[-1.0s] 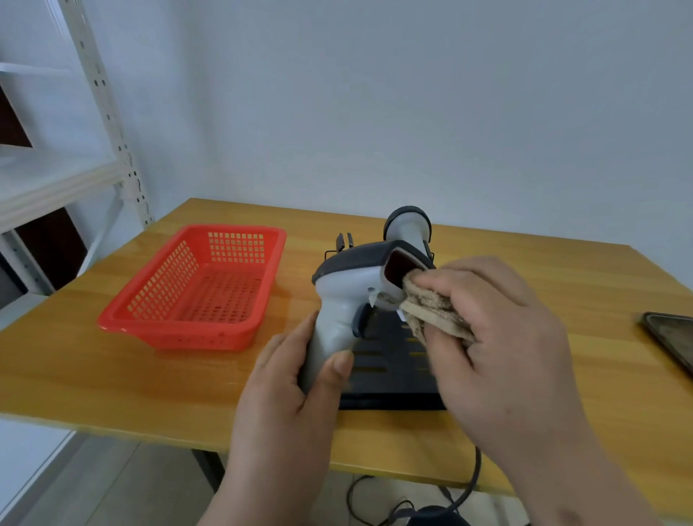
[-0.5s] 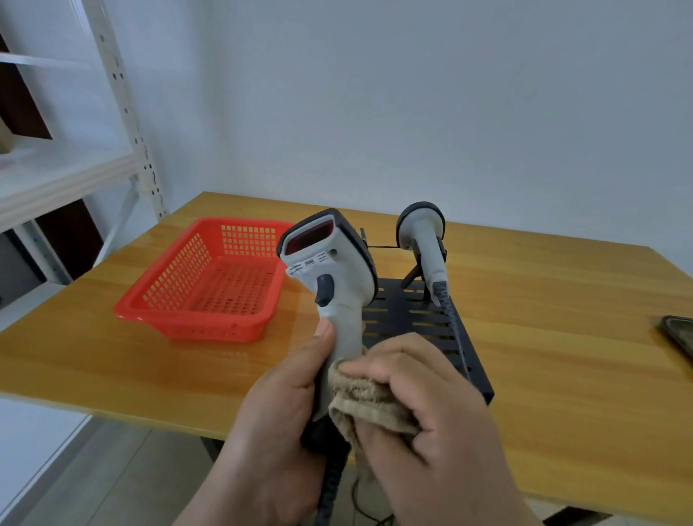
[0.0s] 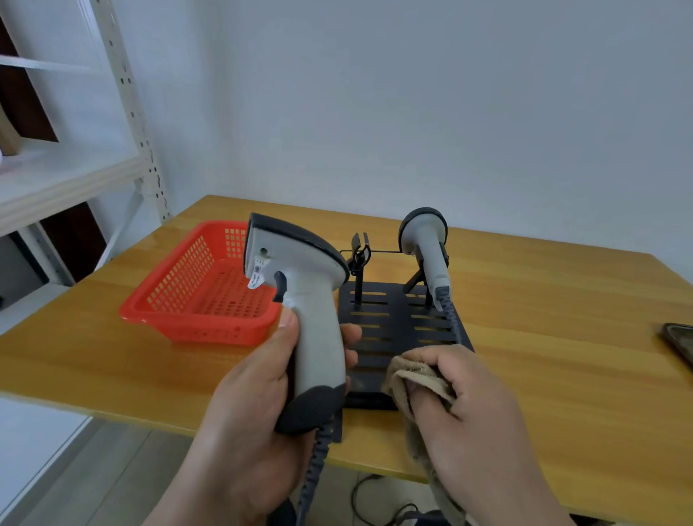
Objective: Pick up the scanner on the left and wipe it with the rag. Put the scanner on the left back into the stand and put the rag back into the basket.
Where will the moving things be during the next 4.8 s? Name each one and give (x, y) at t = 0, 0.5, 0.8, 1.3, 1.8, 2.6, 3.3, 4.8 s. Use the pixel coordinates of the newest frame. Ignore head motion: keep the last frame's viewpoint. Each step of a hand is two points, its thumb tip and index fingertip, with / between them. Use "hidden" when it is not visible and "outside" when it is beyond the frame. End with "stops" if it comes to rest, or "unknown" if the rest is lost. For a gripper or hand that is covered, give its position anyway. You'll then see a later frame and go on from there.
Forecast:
gray barcode scanner: (310, 306) (297, 288) (308, 261) (366, 208) (364, 216) (367, 219) (346, 217) (343, 226)
beige cloth rag: (416, 393) (376, 335) (367, 331) (355, 332) stops
left hand: (298, 310)/(344, 315) (282, 288)/(321, 291) (295, 263)/(328, 268) (335, 227)/(357, 238) (325, 260)/(354, 266) (335, 271)/(355, 269) (341, 265)/(360, 267) (330, 272)/(357, 280)
right hand: (405, 378)/(386, 373) (368, 333)/(368, 314) (355, 327)/(347, 295) (385, 235)/(361, 250) (372, 230)/(362, 240) (368, 238)/(384, 210) (348, 239)/(359, 203) (375, 250)/(386, 220)

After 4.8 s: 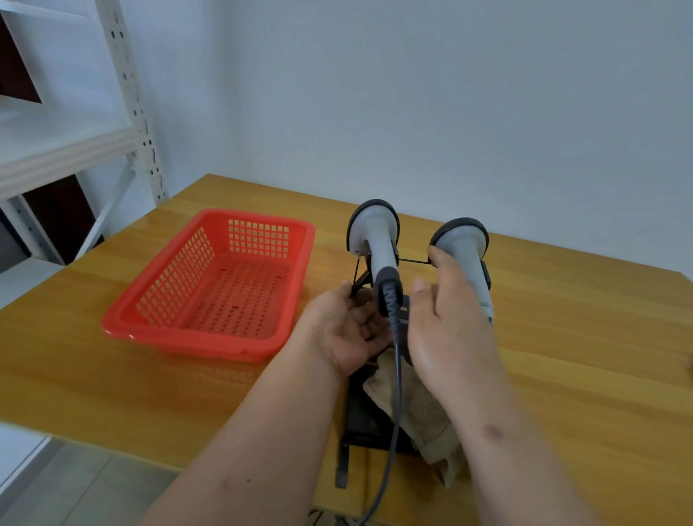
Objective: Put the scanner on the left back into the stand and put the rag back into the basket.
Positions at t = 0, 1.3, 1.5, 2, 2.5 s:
beige cloth rag: (412, 410) (444, 340) (385, 346) (292, 337) (228, 268)
left hand: (351, 283)/(380, 293) (414, 312)/(425, 292) (353, 286)/(377, 270) (307, 353)/(307, 303) (223, 261)/(234, 231)
right hand: (417, 271)/(428, 233) (449, 316)/(472, 251) (397, 333)/(436, 239) (307, 319)/(316, 244) (250, 262)/(258, 224)

